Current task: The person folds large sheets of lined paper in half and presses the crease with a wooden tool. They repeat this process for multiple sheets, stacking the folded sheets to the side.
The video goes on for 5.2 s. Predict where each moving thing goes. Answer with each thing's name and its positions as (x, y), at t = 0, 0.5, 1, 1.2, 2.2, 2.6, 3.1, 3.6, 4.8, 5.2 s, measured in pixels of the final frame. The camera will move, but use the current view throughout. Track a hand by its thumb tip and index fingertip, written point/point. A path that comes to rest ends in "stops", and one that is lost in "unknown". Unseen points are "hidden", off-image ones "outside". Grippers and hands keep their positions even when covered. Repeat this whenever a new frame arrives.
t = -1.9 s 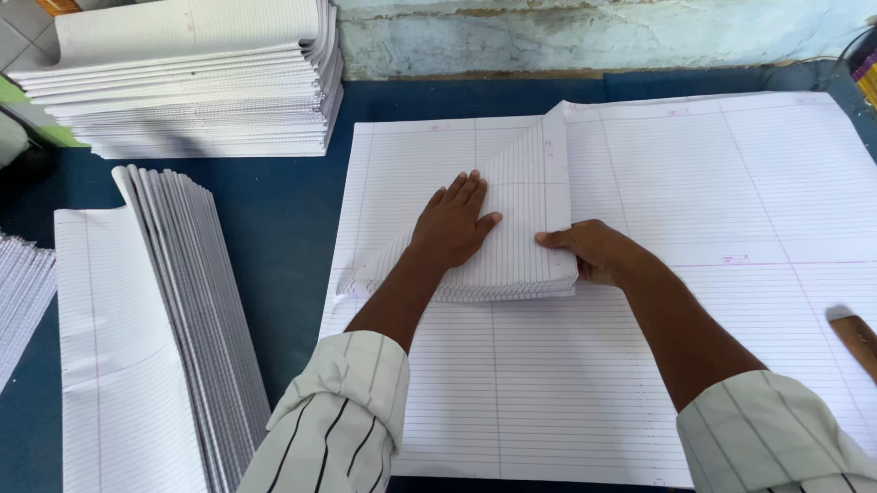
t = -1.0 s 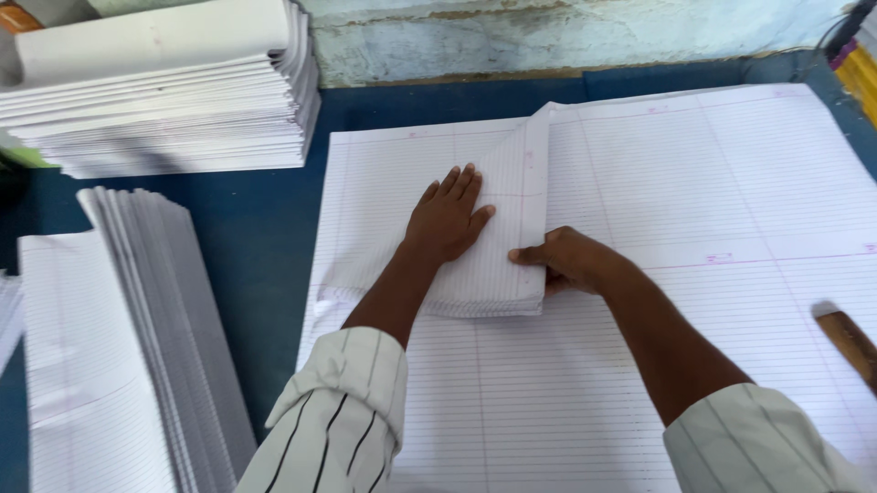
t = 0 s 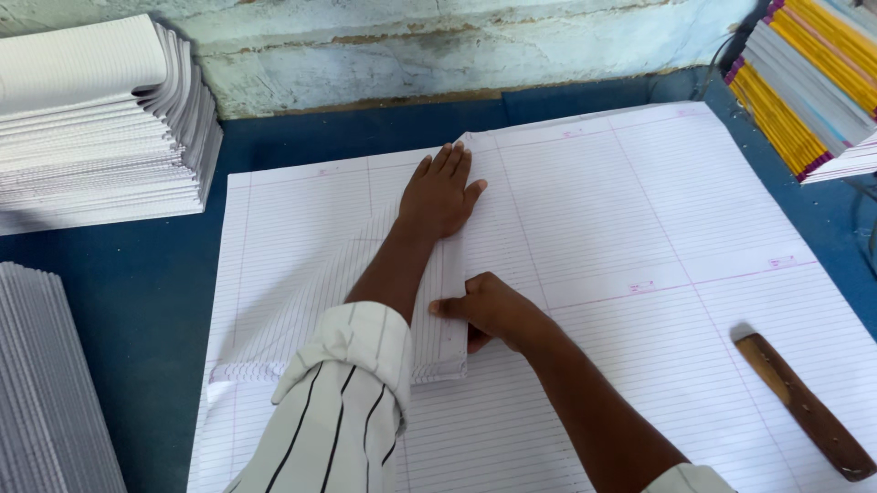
bunch of large lined sheets: (528, 301) (535, 303) (537, 302) (536, 306) (528, 316) (521, 317) (518, 317) (528, 331) (533, 320) (543, 315)
left hand: (482, 182)/(466, 149) (464, 179)/(440, 150) (433, 219)/(407, 187) (417, 230)/(387, 199) (345, 319)/(293, 287) (349, 333)/(284, 294) (337, 377)/(302, 309) (265, 298)/(262, 282) (281, 266)/(218, 258) (372, 304)/(345, 262)
right hand: (431, 304)/(449, 318) (434, 304)/(453, 318) (438, 304)/(455, 314) (435, 306)/(451, 315) (427, 313)/(447, 310) (422, 309)/(438, 309) (424, 300)/(439, 304) (452, 242)/(436, 311) (426, 259)/(440, 317) (428, 261)/(444, 317)

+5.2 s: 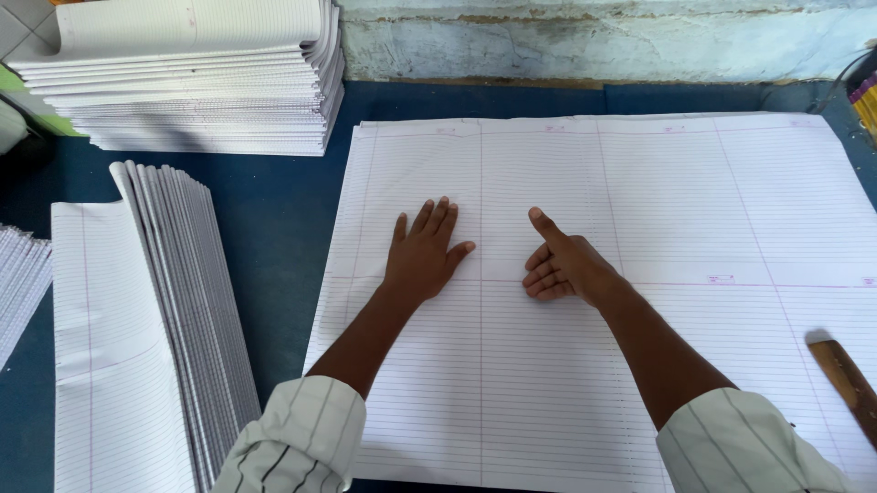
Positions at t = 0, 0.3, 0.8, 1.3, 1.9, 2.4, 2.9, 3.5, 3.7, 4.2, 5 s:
wooden creasing tool: (847, 383) (847, 383) (847, 383) (847, 383) (847, 383) (863, 394) outside outside outside outside outside
left hand: (471, 246)/(450, 208) (478, 250)/(451, 209) (476, 250)/(447, 211) (517, 361)/(485, 313) (563, 407)/(525, 349) (556, 401)/(523, 343) (548, 393)/(537, 354) outside/(795, 436) outside/(798, 433) outside/(795, 430) outside/(808, 427)
right hand: (536, 209)/(531, 267) (531, 212)/(531, 269) (522, 230)/(537, 266) (530, 267)/(532, 266) (655, 361)/(667, 319) (824, 396)/(861, 372) (872, 398)/outside outside outside outside outside

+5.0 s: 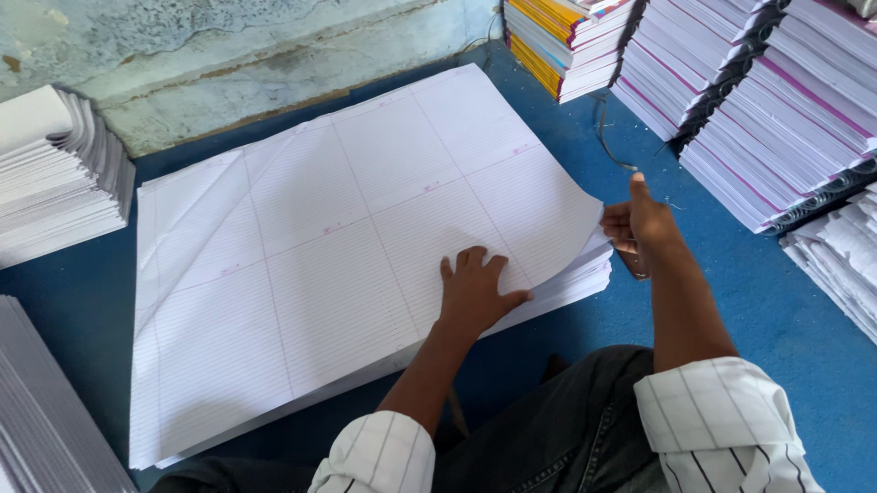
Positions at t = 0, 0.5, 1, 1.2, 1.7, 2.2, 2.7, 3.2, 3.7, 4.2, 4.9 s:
left hand: (531, 299)/(501, 262) (597, 243)/(579, 237) (576, 235)/(574, 244) (577, 236)/(575, 245) (582, 250)/(584, 242) (572, 239)/(568, 228) (535, 205)/(539, 204) (497, 179)/(509, 191) (456, 165)/(483, 175) (454, 162)/(480, 171) (468, 146)/(481, 156)
right hand: (640, 175)/(603, 214) (638, 171)/(598, 213) (639, 177)/(621, 211) (642, 171)/(626, 197) (611, 192)/(606, 234) (614, 233)/(619, 249) (595, 231)/(608, 245) (601, 265)/(604, 262) (608, 270)/(601, 265) (603, 271)/(596, 266) (609, 272)/(606, 268)

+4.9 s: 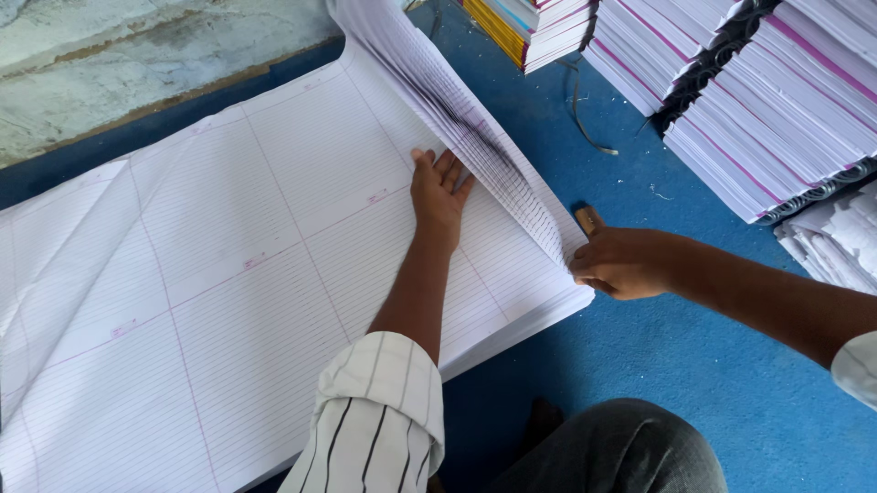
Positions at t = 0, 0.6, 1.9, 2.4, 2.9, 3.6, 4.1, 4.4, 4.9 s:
left hand: (414, 149)/(432, 153) (480, 154)/(445, 151) (489, 157)/(481, 158) (490, 163)/(482, 159) (485, 167)/(484, 162) (480, 175)/(445, 139) (487, 159)/(485, 158) (482, 168)/(489, 174) (475, 167)/(477, 181)
right hand: (587, 289)/(585, 284) (587, 294)/(579, 288) (584, 293)/(584, 287) (586, 294)/(581, 287) (587, 294)/(584, 287) (585, 294)/(585, 287) (582, 294)/(587, 287) (586, 293)/(582, 287) (587, 287)/(604, 279)

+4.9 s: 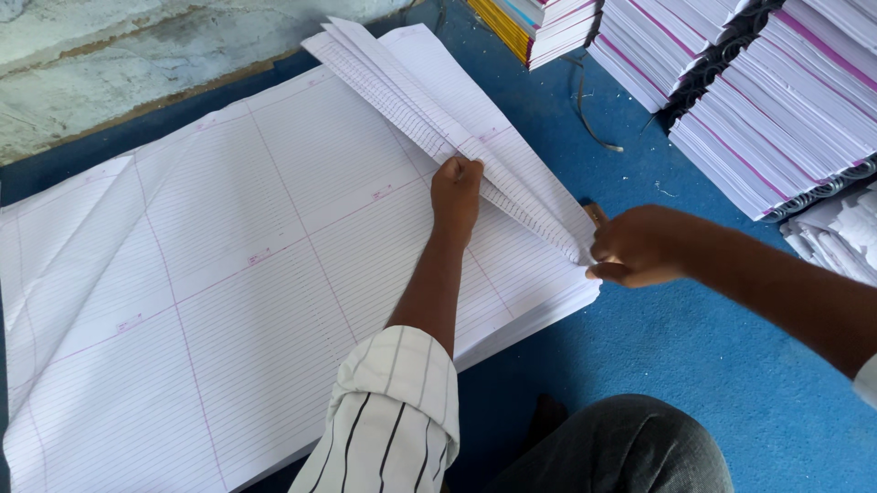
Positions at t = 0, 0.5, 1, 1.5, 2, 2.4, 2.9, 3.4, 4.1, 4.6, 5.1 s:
bunch of large lined sheets: (307, 236) (306, 235) (301, 234) (304, 234) (305, 236) (298, 243) (296, 247) (312, 237) (269, 254) (215, 274) (178, 296)
left hand: (480, 162)/(482, 176) (478, 153)/(481, 157) (462, 141)/(425, 147) (484, 184)/(468, 164) (467, 198)/(473, 197) (449, 176)/(453, 192) (367, 189)/(369, 201) (303, 211)/(305, 226) (195, 275)/(193, 282) (108, 320)/(105, 326) (39, 349)/(33, 359)
right hand: (593, 282)/(610, 274) (516, 194)/(529, 186) (545, 176)/(548, 178) (550, 185)/(553, 185) (545, 173)/(558, 175) (481, 192)/(494, 187) (393, 241)/(405, 237) (336, 287)/(345, 284) (314, 258)/(335, 214) (286, 270)/(303, 213) (258, 276)/(277, 220)

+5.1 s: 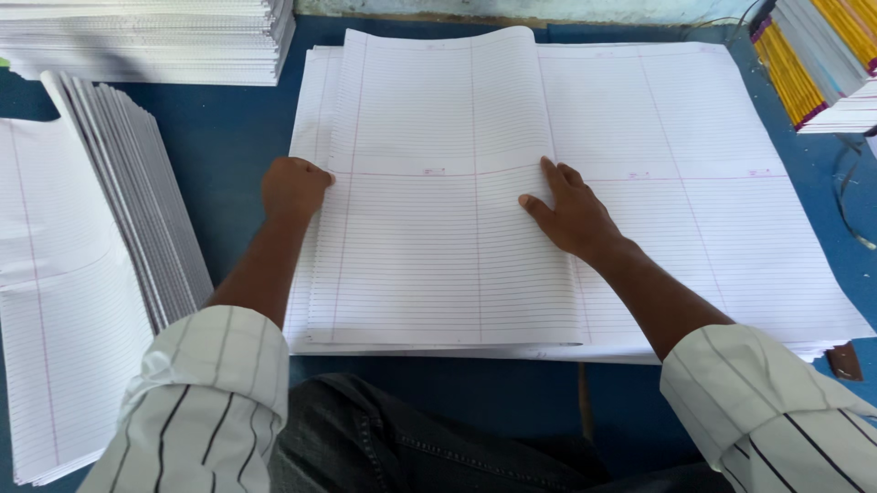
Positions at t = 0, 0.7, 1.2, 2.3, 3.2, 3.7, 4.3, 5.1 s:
bunch of large lined sheets: (445, 185) (418, 190) (416, 187) (420, 184) (424, 186) (424, 189) stops
left hand: (331, 176)/(321, 182) (300, 185)/(294, 189) (299, 184)/(294, 190) (303, 187)/(295, 191) (355, 196)/(325, 165) (427, 202)/(381, 189) (439, 198)/(460, 163) (474, 225)/(463, 179)
right hand: (524, 198)/(550, 161) (503, 194)/(530, 157) (499, 193)/(525, 156) (507, 179)/(531, 143) (496, 195)/(494, 169) (495, 198)/(494, 172) (494, 198)/(492, 172) (610, 166)/(608, 156)

